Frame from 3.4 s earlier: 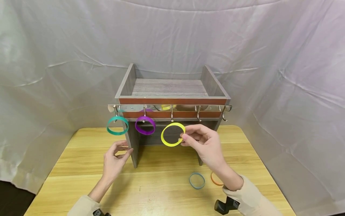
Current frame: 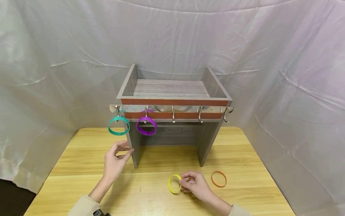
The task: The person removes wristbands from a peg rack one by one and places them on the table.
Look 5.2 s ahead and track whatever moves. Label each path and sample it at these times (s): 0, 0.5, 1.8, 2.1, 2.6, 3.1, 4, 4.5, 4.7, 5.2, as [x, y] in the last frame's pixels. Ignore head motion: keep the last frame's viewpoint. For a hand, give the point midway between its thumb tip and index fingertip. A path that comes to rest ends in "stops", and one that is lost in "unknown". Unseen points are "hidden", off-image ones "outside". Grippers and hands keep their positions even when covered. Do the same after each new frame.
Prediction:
right hand: [180, 180] [182, 178] [187, 176] [194, 169] [203, 161] [214, 153] [215, 142] stops

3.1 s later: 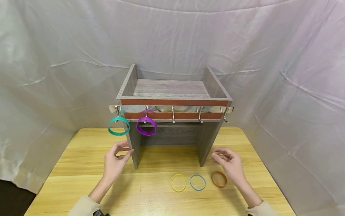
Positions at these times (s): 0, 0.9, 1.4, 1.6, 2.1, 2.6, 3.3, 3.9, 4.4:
left hand: [131, 147] [131, 147] [130, 147] [127, 147] [117, 144] [113, 135] [113, 131] [112, 133] [110, 130]
right hand: [214, 153] [215, 143] stops

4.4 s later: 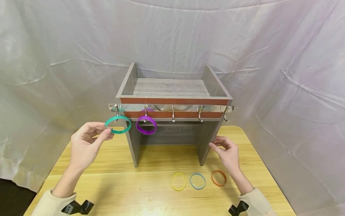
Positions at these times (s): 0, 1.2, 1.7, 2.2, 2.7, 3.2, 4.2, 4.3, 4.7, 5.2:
teal green wristband: [118, 125] [138, 142] [149, 157] [157, 170] [159, 177] [161, 182] [161, 184] stops
left hand: [109, 129] [128, 147] [142, 160] [151, 170] [154, 176] [157, 180] [158, 183] [157, 183] [156, 186] [150, 181]

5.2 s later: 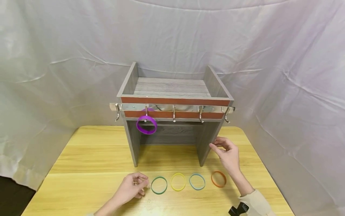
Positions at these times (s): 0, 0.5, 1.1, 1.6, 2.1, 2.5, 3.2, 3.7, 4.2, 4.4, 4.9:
purple wristband: [147, 125] [147, 125] [147, 125] [147, 125] [147, 125] [148, 125] [148, 126] [147, 123] [144, 122] [143, 125] [141, 130]
left hand: [150, 181] [144, 167] [139, 149] [139, 135] [142, 128] [144, 130] [142, 130] [141, 126] [139, 126] [137, 128] [134, 135]

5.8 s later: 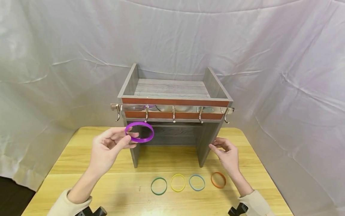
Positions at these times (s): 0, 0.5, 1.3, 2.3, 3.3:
purple wristband: [140, 132] [143, 142] [148, 161] [142, 180] [141, 188]
left hand: [132, 135] [137, 144] [142, 162] [138, 178] [138, 187]

